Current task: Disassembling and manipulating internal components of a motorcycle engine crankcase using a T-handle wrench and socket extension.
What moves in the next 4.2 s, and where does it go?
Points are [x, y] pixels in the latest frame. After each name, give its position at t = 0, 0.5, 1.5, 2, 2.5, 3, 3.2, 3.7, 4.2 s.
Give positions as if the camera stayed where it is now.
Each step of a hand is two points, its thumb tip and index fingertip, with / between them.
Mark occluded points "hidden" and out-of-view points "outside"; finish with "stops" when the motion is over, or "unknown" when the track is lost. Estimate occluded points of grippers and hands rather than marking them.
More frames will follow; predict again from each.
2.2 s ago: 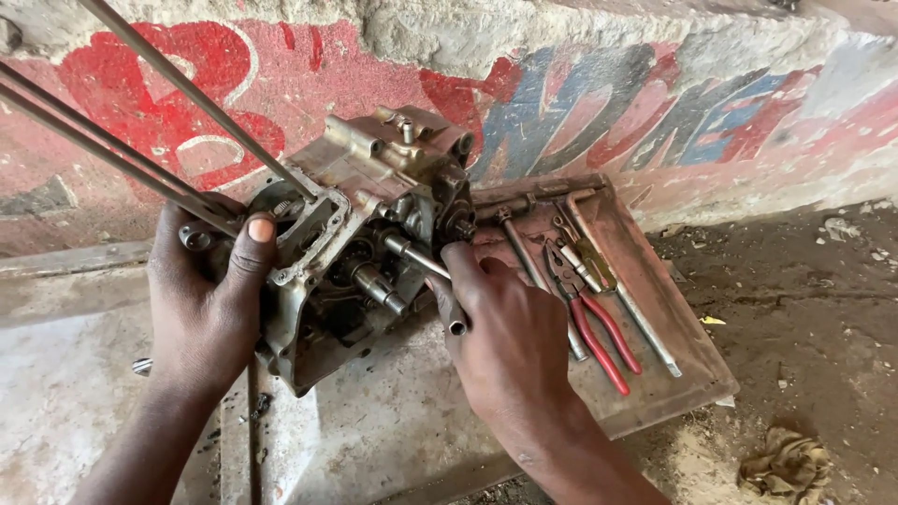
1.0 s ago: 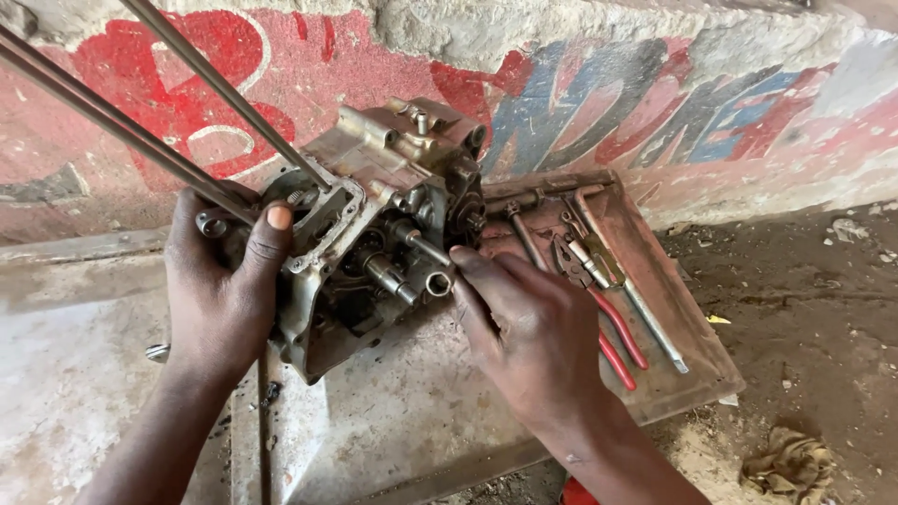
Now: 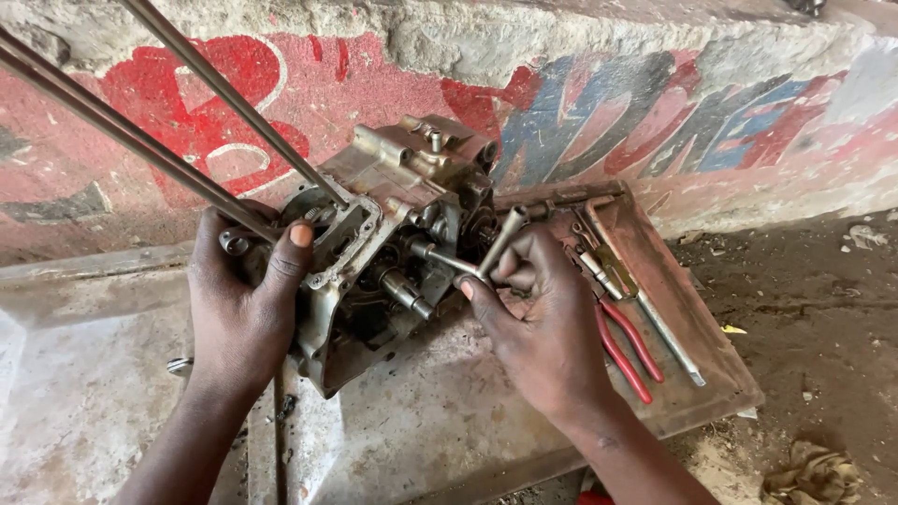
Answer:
Y-shaped metal socket wrench: [480, 274] [479, 279] [479, 280] [472, 282] [469, 275] [468, 293] [468, 297] [471, 284] [454, 290]
left hand: [300, 225]/[273, 230] [300, 226]/[273, 231] [300, 225]/[274, 232] [269, 235]/[220, 240] [403, 279]/[439, 289] [420, 246]/[439, 242] [418, 249]/[437, 242] [415, 245]/[438, 242] [412, 236]/[438, 251]
right hand: [467, 291]/[493, 273] [472, 307]/[468, 263] [466, 315]/[445, 298] [464, 318]/[444, 298] [468, 300]/[461, 296] [499, 343]/[479, 328] [498, 316]/[467, 357] [474, 290]/[471, 319] [470, 296]/[464, 294]

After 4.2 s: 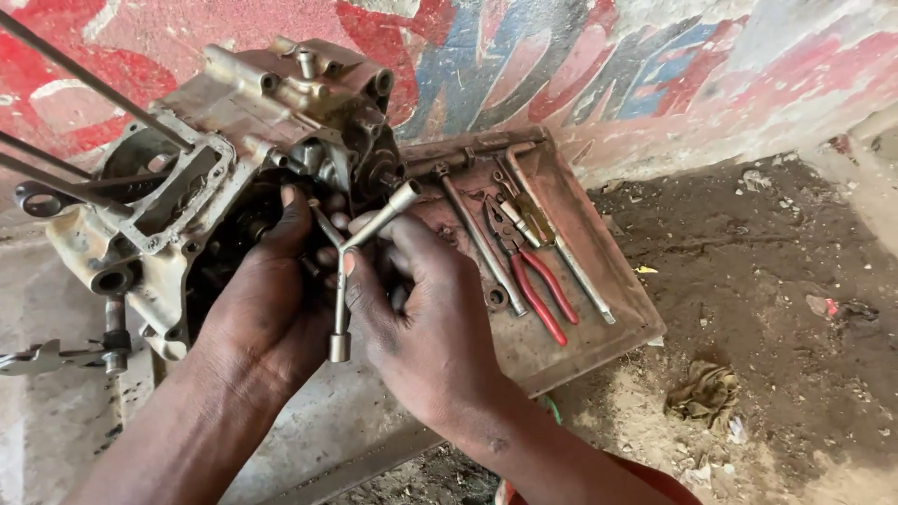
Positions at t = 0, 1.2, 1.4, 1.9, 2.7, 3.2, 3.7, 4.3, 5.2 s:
Y-shaped metal socket wrench: [344, 248] [365, 245] [369, 249] [361, 227] [374, 232] stops
left hand: [294, 189]/[329, 205] [304, 191]/[320, 201] [313, 199]/[333, 208] [317, 200]/[334, 204] stops
right hand: [350, 254]/[346, 252] [422, 248]/[413, 240] [417, 230]/[415, 204] [368, 227]/[361, 174] [447, 228]/[426, 266] [356, 303]/[390, 349] [406, 241]/[378, 225] [426, 258]/[404, 235] [391, 294]/[398, 289]

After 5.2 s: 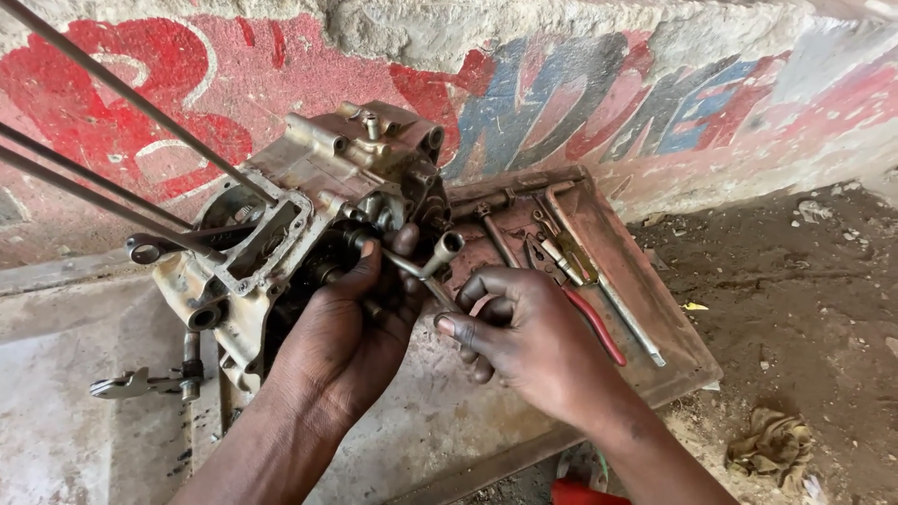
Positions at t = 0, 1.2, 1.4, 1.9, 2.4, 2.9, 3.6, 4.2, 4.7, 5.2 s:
Y-shaped metal socket wrench: [424, 275] [420, 290] [415, 304] [415, 299] [418, 277] [419, 282] [424, 277] [428, 278] [425, 275] [419, 275]
left hand: [378, 248]/[379, 237] [388, 253]/[396, 251] [390, 247]/[410, 255] [372, 244]/[412, 247] [394, 255]/[405, 253] [397, 258]/[400, 259] [388, 259]/[402, 248] [387, 252]/[401, 244] [382, 250]/[400, 244] [381, 251]/[394, 260]
right hand: [442, 334]/[449, 328] [472, 275]/[424, 255] [392, 362]/[367, 352] [383, 338]/[425, 334] [422, 315]/[436, 309] [479, 270]/[488, 274] [478, 317]/[459, 275] [468, 330]/[445, 312] [433, 375]/[400, 383] [455, 311]/[404, 276]

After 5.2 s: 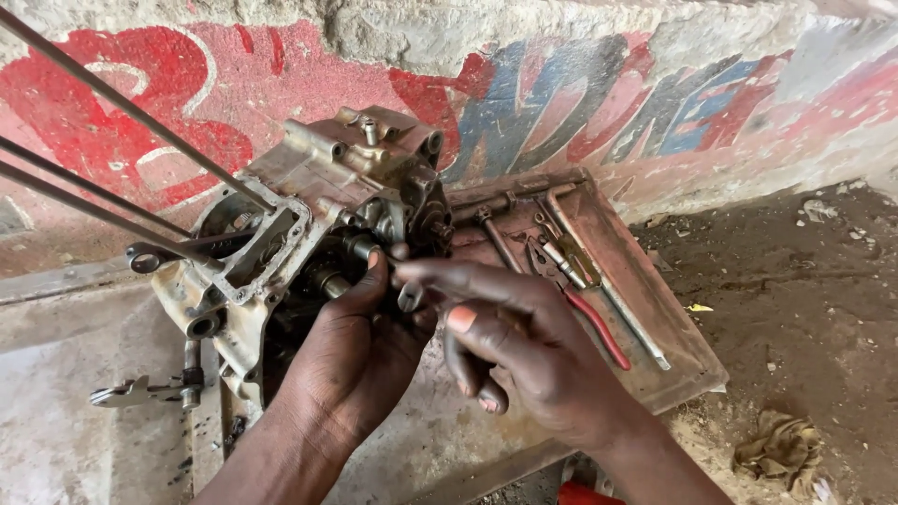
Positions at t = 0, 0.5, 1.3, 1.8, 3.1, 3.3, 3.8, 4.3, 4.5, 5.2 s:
left hand: [380, 254]/[393, 263] [379, 256]/[395, 248] [377, 253]/[391, 248] [381, 258]/[395, 246] [378, 260]/[392, 248] [377, 259]/[392, 251] [378, 260]/[396, 252] [378, 253]/[397, 251] [378, 254]/[397, 250] [375, 252]/[411, 298]
right hand: [453, 316]/[402, 280] [471, 317]/[445, 256] [439, 345]/[391, 273] [474, 323]/[444, 265] [475, 331]/[446, 296] [466, 321]/[442, 236] [460, 337]/[426, 332] [418, 365]/[372, 333] [430, 363]/[427, 384] [414, 324]/[381, 323]

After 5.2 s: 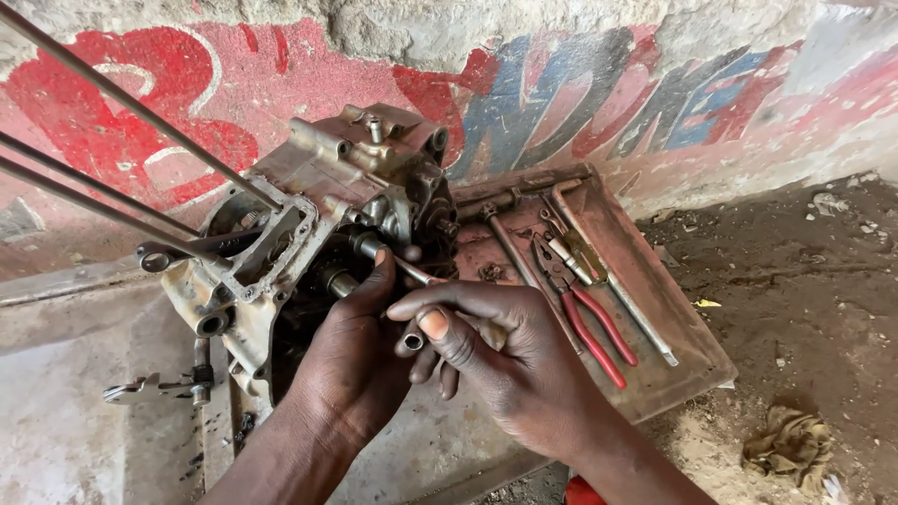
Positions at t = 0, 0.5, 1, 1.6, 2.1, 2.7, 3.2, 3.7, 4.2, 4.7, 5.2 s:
left hand: [384, 248]/[420, 294] [413, 271]/[430, 263] [408, 266]/[420, 259] [403, 261]/[418, 258] [418, 269]/[425, 268] [404, 265]/[411, 259] [404, 264]/[423, 263] [406, 259]/[426, 262] [394, 258]/[403, 257] stops
right hand: [425, 318]/[391, 318] [447, 349]/[464, 341] [500, 271]/[489, 232] [488, 321]/[472, 247] [419, 338]/[402, 331] [447, 318]/[484, 307] [486, 269]/[467, 242] [406, 350]/[475, 376] [474, 320]/[468, 283] [469, 272]/[460, 247] [398, 355]/[393, 363]

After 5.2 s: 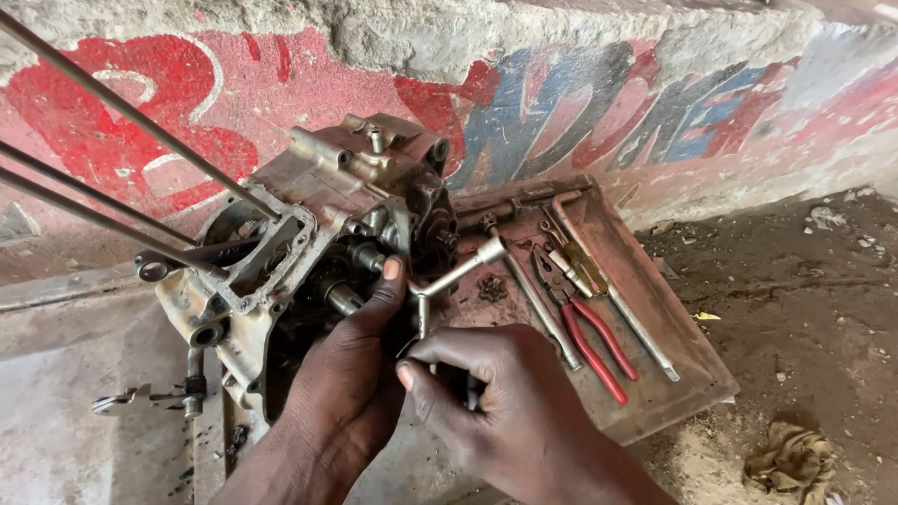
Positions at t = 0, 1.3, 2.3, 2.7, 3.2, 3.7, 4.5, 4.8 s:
Y-shaped metal socket wrench: [424, 293] [448, 302] [432, 307] [482, 295] [449, 311] [431, 302] [433, 291] [431, 298]
left hand: [402, 269]/[409, 269] [405, 272]/[403, 276] [409, 268]/[405, 292] [401, 266]/[411, 282] [404, 271]/[408, 288] [410, 273]/[413, 286] [400, 268]/[422, 289] [398, 271]/[411, 279]
right hand: [401, 371]/[395, 379] [458, 294]/[453, 326] [453, 290]/[441, 313] [503, 269]/[483, 292] [457, 291]/[435, 300] [443, 282]/[418, 296] [389, 401]/[397, 317] [432, 386]/[422, 374]

